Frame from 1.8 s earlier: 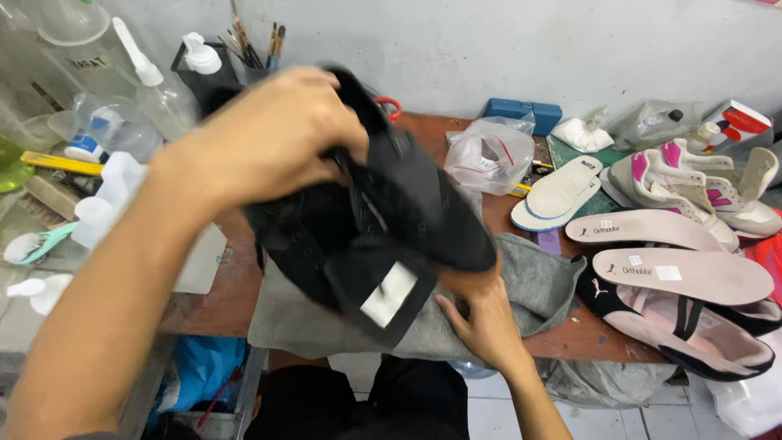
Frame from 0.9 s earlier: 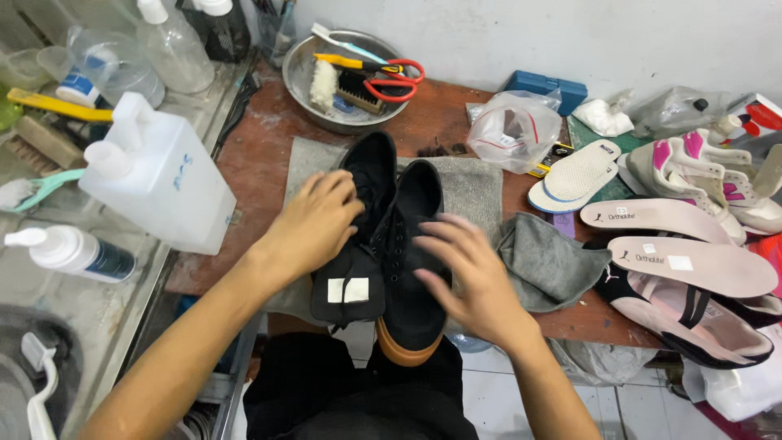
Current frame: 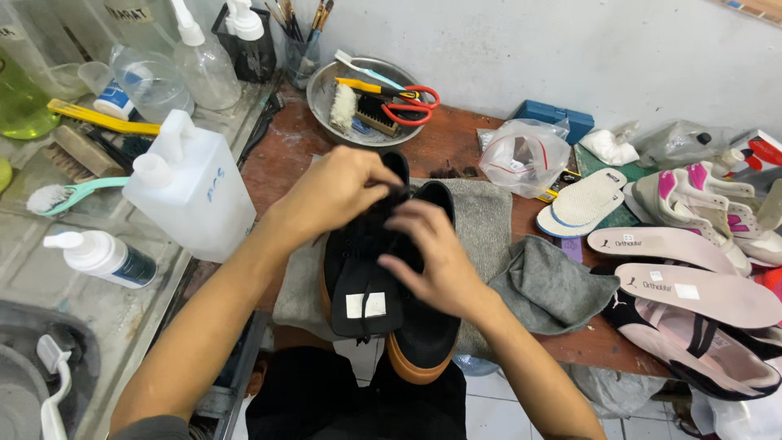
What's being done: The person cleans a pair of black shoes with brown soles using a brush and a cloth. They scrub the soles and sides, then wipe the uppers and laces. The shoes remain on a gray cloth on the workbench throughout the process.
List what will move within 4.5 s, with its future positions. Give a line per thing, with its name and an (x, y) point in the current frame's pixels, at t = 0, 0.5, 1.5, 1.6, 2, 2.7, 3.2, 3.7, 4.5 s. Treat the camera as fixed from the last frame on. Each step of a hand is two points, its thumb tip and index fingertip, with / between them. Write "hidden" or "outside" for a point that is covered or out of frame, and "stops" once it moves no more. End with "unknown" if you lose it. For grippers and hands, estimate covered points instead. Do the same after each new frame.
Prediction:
bunch of black shoelaces: (393, 202) (408, 140) (482, 243) (482, 243) (482, 243) (482, 243) (482, 243) (482, 243) (475, 245)
left hand: (388, 195)/(400, 191) (389, 143)/(399, 111) (347, 226)/(362, 191) (346, 230)/(361, 195) (326, 303)/(360, 270) (364, 244)/(358, 213) (354, 245)/(344, 234) (353, 221)/(331, 232) (409, 252)/(412, 221)
right hand: (382, 265)/(386, 228) (444, 178)/(431, 183) (416, 308)/(421, 308) (437, 303)/(442, 306) (442, 297)/(437, 291) (461, 299)/(463, 298) (393, 265)/(391, 244) (379, 233)/(404, 199) (474, 278)/(476, 247)

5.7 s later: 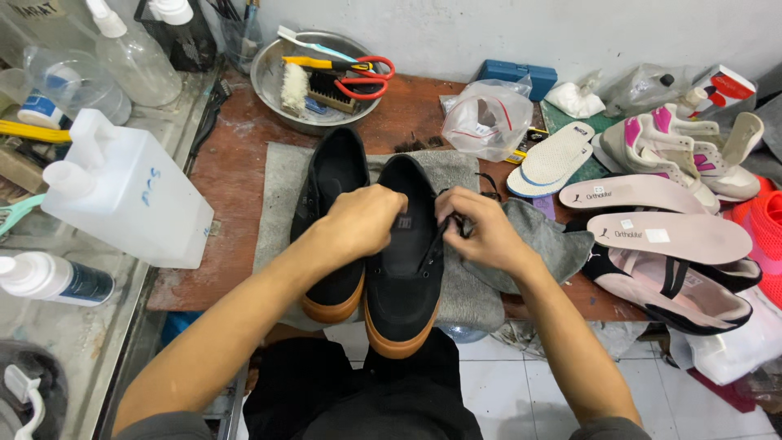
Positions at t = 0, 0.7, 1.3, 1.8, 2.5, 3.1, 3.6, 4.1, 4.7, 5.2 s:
black sneaker with brown sole: (404, 254) (408, 212) (413, 213) (411, 214) (408, 212) (406, 214) (405, 216) stops
bunch of black shoelaces: (458, 224) (462, 207) (473, 207) stops
wooden shoe brush with dark bristles: (419, 145) hidden hidden (440, 151) (490, 102) (430, 327) (429, 191) (400, 311) (430, 262) (460, 225)
left hand: (381, 232)/(395, 218) (386, 195)/(410, 172) (430, 198)/(428, 170) (447, 197)/(432, 179) (419, 189)/(414, 164) (407, 187)/(413, 176) (411, 183)/(417, 172) stops
right hand: (446, 229)/(438, 230) (458, 235)/(459, 210) (522, 229)/(521, 217) (437, 168)/(425, 158) (493, 111)/(520, 120) (433, 356)/(403, 333) (431, 225)/(420, 185) (402, 335)/(377, 310) (427, 295)/(412, 271) (467, 255)/(453, 224)

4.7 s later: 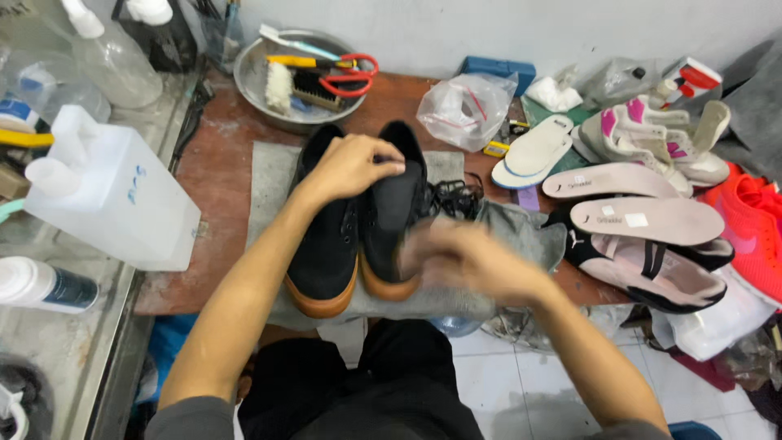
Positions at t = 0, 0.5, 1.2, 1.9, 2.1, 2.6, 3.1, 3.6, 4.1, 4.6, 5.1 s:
black sneaker with brown sole: (395, 210) (398, 213) (411, 192) (432, 140) (402, 134) (381, 130) (357, 130) (367, 135) (380, 134) (384, 133) (377, 139)
wooden shoe brush with dark bristles: (422, 251) (450, 214) (450, 279) (447, 248) (451, 233) (442, 203) (430, 229) (447, 167) (439, 191) (434, 211) (442, 250)
left hand: (401, 172)/(406, 168) (402, 171)/(404, 168) (434, 176)/(431, 172) (443, 193)/(439, 187) (418, 186)/(416, 190) (402, 179)/(395, 174) (378, 162)/(377, 153) (384, 172)/(388, 182) (390, 178)/(394, 187) stops
right hand: (419, 282)/(404, 260) (457, 242)/(442, 213) (453, 299)/(434, 273) (449, 269)/(442, 240) (458, 258)/(458, 225) (426, 229)/(454, 205) (423, 246)/(426, 218) (429, 204)/(447, 163) (426, 228)/(441, 208) (420, 258)/(426, 230) (427, 284)/(439, 248)

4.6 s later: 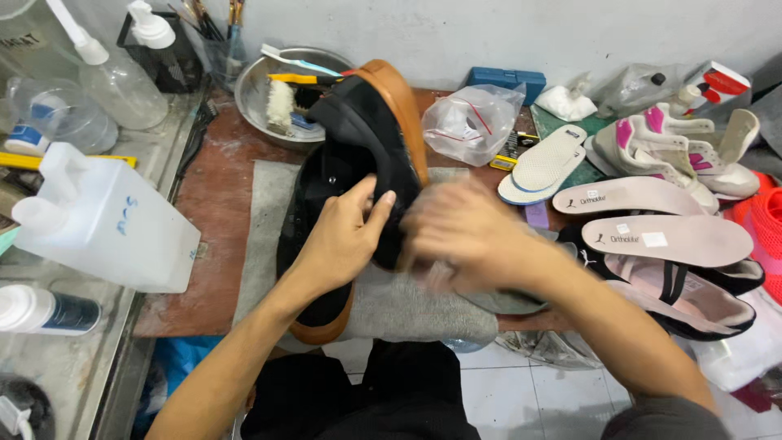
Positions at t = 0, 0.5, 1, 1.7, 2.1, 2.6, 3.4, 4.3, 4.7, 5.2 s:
black sneaker with brown sole: (376, 156) (367, 164) (479, 131) (458, 154) (462, 190) (454, 177) (473, 190) (491, 187) stops
wooden shoe brush with dark bristles: (422, 244) (439, 277) (437, 270) stops
left hand: (383, 206)/(392, 210) (380, 208)/(386, 212) (470, 150)/(494, 127) (368, 159)/(352, 114) (362, 107)/(375, 82) (406, 29)/(424, 63) (432, 63)/(434, 79) (451, 193)/(458, 170) (444, 189)/(461, 171) (451, 199)/(457, 170)
right hand: (409, 293)/(417, 261) (424, 310)/(436, 274) (485, 177)/(463, 151) (457, 202)/(464, 173) (428, 252)/(439, 208) (422, 273)/(408, 199) (443, 264)/(417, 211) (461, 248)/(460, 213) (458, 247)/(450, 222) (461, 249)/(462, 213)

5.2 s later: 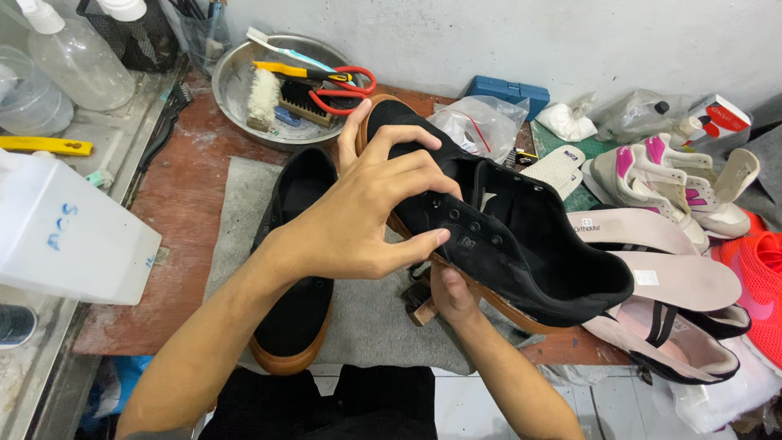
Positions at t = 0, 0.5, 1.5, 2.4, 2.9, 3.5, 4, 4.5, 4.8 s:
black sneaker with brown sole: (293, 263) (293, 263) (239, 223) (295, 266) (291, 296) stops
black sneaker with brown sole: (491, 222) (522, 206) (518, 200) (446, 216) (419, 203) (396, 207) (323, 234) (330, 232) (366, 211)
wooden shoe brush with dark bristles: (422, 306) (422, 306) (422, 306) (422, 306) (422, 306) (429, 301) (435, 297) (456, 296) (489, 276)
left hand: (447, 244)/(457, 210) (334, 188)/(331, 155) (237, 237)/(246, 238) (350, 216)/(356, 203) (406, 271)/(417, 263) (395, 298)/(400, 295) (380, 294)/(352, 308) (360, 304)/(385, 264) (408, 280)/(392, 284)
right hand: (449, 275)/(452, 236) (484, 262)/(468, 228) (508, 251)/(475, 231) (503, 238)/(468, 214) (463, 231)/(433, 216) (457, 236)/(418, 238) (421, 266)/(426, 248) (439, 322)/(450, 279) (501, 305)/(492, 260)

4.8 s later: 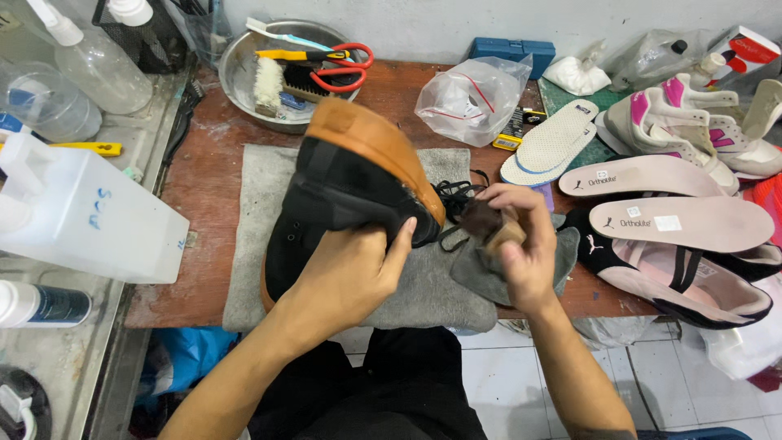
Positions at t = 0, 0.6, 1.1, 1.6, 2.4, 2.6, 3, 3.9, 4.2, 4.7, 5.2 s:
black sneaker with brown sole: (367, 174) (378, 168) (374, 163) (355, 161) (372, 256) (369, 255) (364, 246) (344, 243) (364, 221) (343, 212) (344, 209)
wooden shoe brush with dark bristles: (492, 227) (466, 232) (473, 204) (451, 218) (514, 207) (498, 252) (438, 300) (433, 247) stops
left hand: (411, 234)/(399, 242) (405, 249)/(421, 223) (422, 222)/(405, 238) (404, 214)/(378, 239) (422, 276)/(400, 226) (423, 281)/(405, 233) (368, 255)/(360, 225) (416, 287)/(413, 252) (409, 279)/(410, 246) (378, 235)/(381, 207) (379, 237)/(384, 208)
right hand: (503, 250)/(494, 211) (447, 266)/(466, 222) (463, 209)/(474, 190) (443, 244)/(457, 221) (525, 228)/(511, 183) (525, 295)/(484, 239) (448, 346)/(438, 289) (423, 247)/(429, 237) (433, 176)/(428, 157) (306, 111)/(286, 100) (308, 102)/(309, 102)

